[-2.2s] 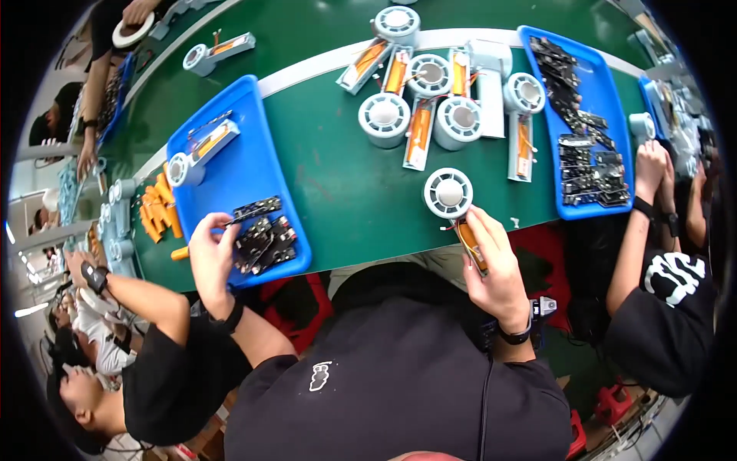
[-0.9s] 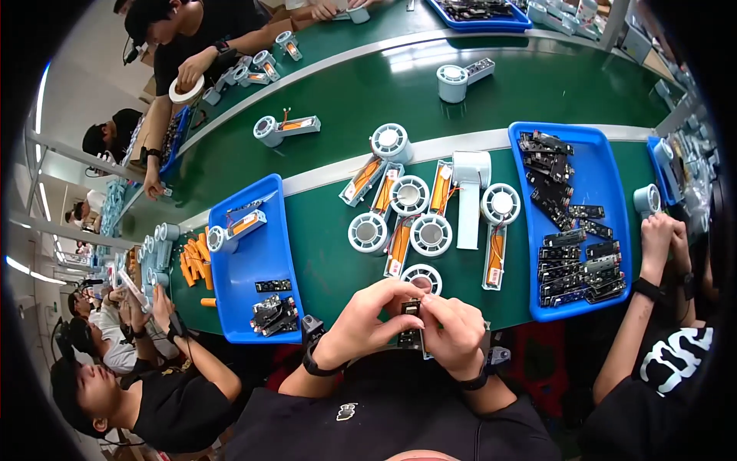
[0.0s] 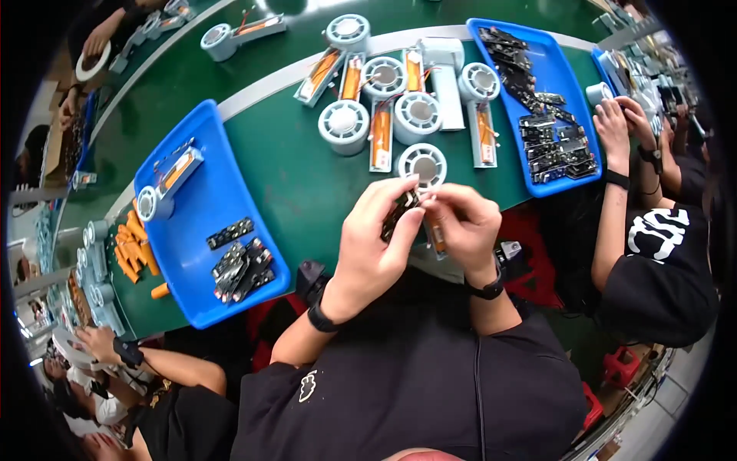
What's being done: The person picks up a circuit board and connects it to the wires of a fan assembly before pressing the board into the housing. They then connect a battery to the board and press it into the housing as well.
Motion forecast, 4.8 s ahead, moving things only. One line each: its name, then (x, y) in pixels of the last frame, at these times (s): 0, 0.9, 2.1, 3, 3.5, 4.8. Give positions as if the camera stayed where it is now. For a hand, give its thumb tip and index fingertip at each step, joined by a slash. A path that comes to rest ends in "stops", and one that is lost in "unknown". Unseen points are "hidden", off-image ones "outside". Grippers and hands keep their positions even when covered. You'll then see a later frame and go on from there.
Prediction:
black circuit board: (400, 213) (405, 226) (384, 238) (414, 222) (424, 223) (413, 229)
left hand: (414, 213)/(415, 184) (411, 233)/(413, 210) (399, 236)/(401, 211) (406, 232)/(417, 203) (417, 229)/(427, 203) (409, 239)/(424, 204)
right hand: (430, 201)/(432, 187) (423, 225)/(430, 219) (429, 255)/(413, 245) (425, 215)/(422, 206) (433, 220)/(429, 210) (434, 218)/(429, 210)

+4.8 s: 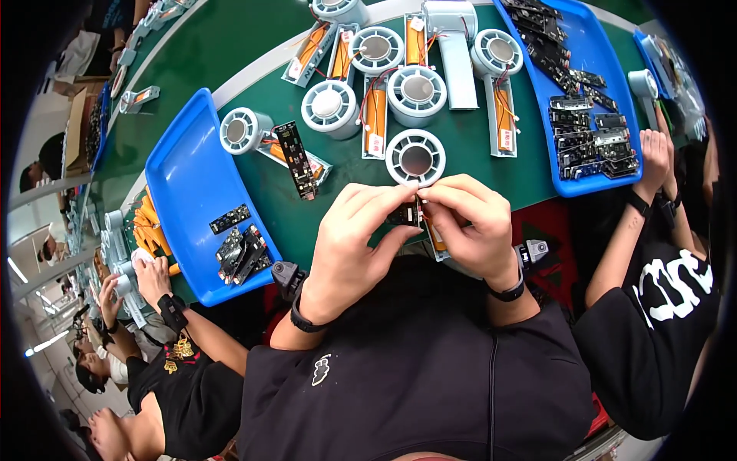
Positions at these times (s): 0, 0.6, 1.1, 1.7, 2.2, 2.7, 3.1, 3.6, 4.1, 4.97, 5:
light blue handheld fan housing with battery: (420, 180) (420, 180) (420, 180) (420, 180) (420, 180) (420, 180) (431, 215) (440, 214) (444, 209) (435, 185) (435, 184)
black circuit board: (405, 214) (410, 200) (412, 200) hidden hidden (417, 231) (451, 207) (462, 195) (471, 184) (468, 203) (468, 202)
left hand: (403, 224)/(416, 187) (405, 232)/(420, 213) (408, 222)/(419, 207) (407, 218)/(415, 205) (412, 212)/(418, 198) (419, 216)/(414, 167) (425, 207)/(454, 175) (430, 195)/(448, 185) (440, 196)/(441, 186) (420, 195)/(416, 182) (421, 197)/(417, 184)
right hand: (433, 202)/(425, 194) (427, 215)/(419, 205) (426, 219)/(420, 214) (426, 214)/(410, 205) (432, 218)/(415, 199) (449, 235)/(453, 225) (449, 226)/(456, 211) (463, 215)/(474, 202) (482, 204)/(485, 193) (462, 213)/(466, 184) (463, 213)/(467, 184)

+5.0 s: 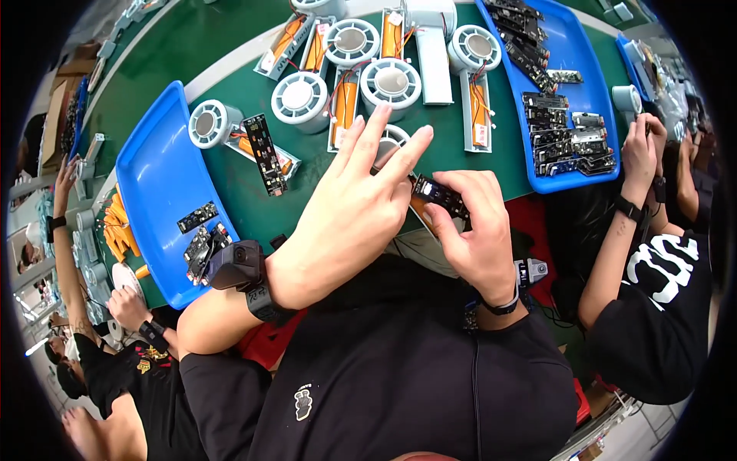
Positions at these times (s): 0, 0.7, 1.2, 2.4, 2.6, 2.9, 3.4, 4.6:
light blue handheld fan housing with battery: (405, 175) (405, 202) (409, 192) (210, 5) (200, 21) stops
black circuit board: (440, 196) (432, 214) (444, 217) outside hidden hidden hidden hidden
light blue handheld fan housing with battery: (235, 135) (235, 135) (235, 135) (235, 135) (235, 135) (279, 173) (357, 202) (353, 204)
black circuit board: (265, 154) (265, 154) (265, 154) (265, 154) (265, 154) (316, 191) (386, 212) (381, 204)
left hand: (392, 190)/(387, 178) (395, 223)/(397, 209) (391, 224)/(392, 208) (214, 29)/(214, 17) (214, 99)/(240, 48) (267, 184)/(285, 152) (357, 198)/(367, 175) (355, 214)/(356, 202)
right hand: (435, 207)/(439, 177) (430, 229)/(430, 198) (451, 230)/(438, 203) (447, 167)/(442, 180) (450, 171)/(445, 184) (432, 181)/(436, 185) (391, 218)/(402, 200) (392, 211)/(378, 178)

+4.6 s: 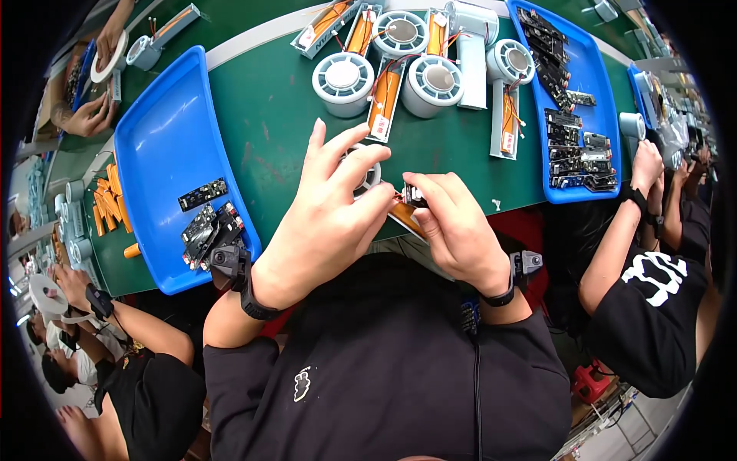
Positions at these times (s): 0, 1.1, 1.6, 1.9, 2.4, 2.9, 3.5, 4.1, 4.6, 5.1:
light blue handheld fan housing with battery: (387, 194) (376, 181) (396, 180) (400, 181) (398, 173) (432, 195) (543, 92) outside outside outside
black circuit board: (415, 197) (409, 182) (430, 188) (417, 189) (419, 181) (454, 208) (571, 114) outside outside outside
left hand: (380, 205)/(384, 192) (371, 200)/(370, 189) (380, 193)/(377, 192) (381, 199)/(385, 192) (380, 198)/(380, 191) (389, 222)/(397, 216) (356, 127)/(372, 122) outside outside outside
right hand: (417, 206)/(406, 171) (409, 204)/(406, 166) (420, 208)/(425, 177) (414, 212)/(416, 182) (427, 198)/(408, 177) (432, 212)/(418, 184) (506, 220)/(439, 184) (467, 201)/(435, 192) (447, 195)/(432, 195) unknown

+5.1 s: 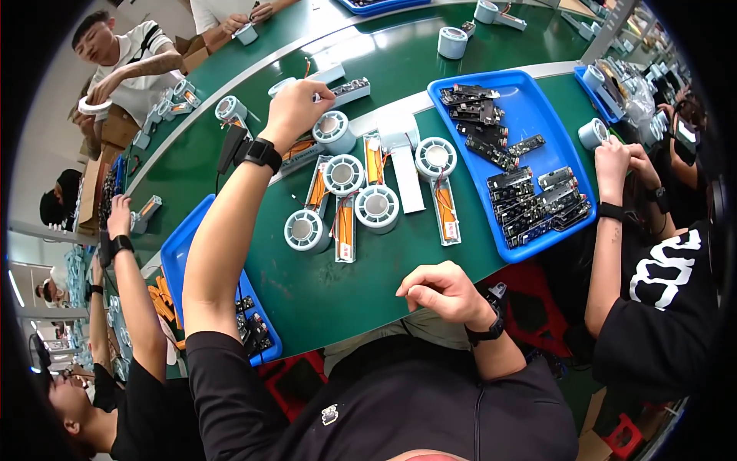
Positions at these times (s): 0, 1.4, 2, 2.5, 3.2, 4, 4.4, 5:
light blue handheld fan housing with battery: (336, 95) (419, 77) stops
black circuit board: (350, 86) (440, 67) stops
light blue handheld fan housing with battery: (304, 82) (353, 64) (359, 148) (329, 294) (388, 299) (379, 280) (373, 278) (370, 272)
black circuit board: (243, 304) (243, 304) (243, 304) (243, 304) (243, 304) (205, 291) (253, 327) (336, 323)
left hand: (327, 105)/(326, 100) (334, 79)/(339, 64) (281, 162)/(319, 137) (291, 314)/(317, 305) (396, 303)/(408, 289) (206, 306)/(199, 300) (233, 315)/(221, 296) (357, 324)/(338, 326)

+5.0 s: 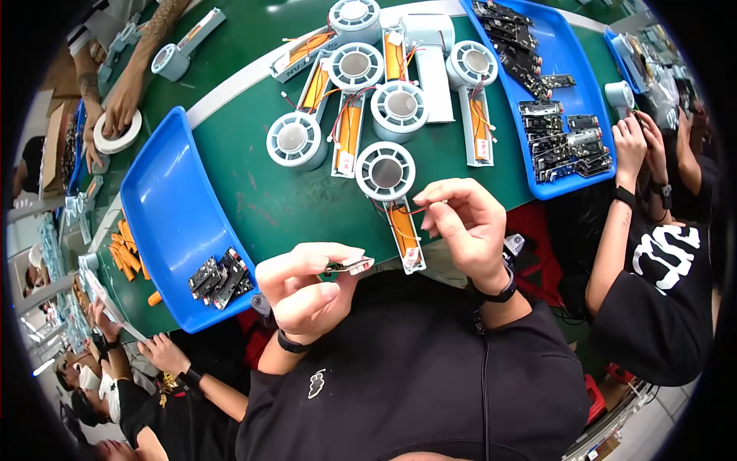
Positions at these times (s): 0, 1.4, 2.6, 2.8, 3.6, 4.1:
black circuit board: (348, 266) (366, 235) (378, 231) (377, 238) (369, 247) (348, 222)
left hand: (372, 265)/(352, 271) (362, 235)/(369, 196) (371, 242)/(375, 216) (378, 248)/(383, 220) (386, 256)/(392, 226) (367, 238)/(369, 200)
right hand: (437, 212)/(433, 201) (378, 222)/(379, 210) (385, 225)/(390, 219) (389, 223)/(399, 219) (386, 230)/(408, 220) (426, 234)/(434, 203)

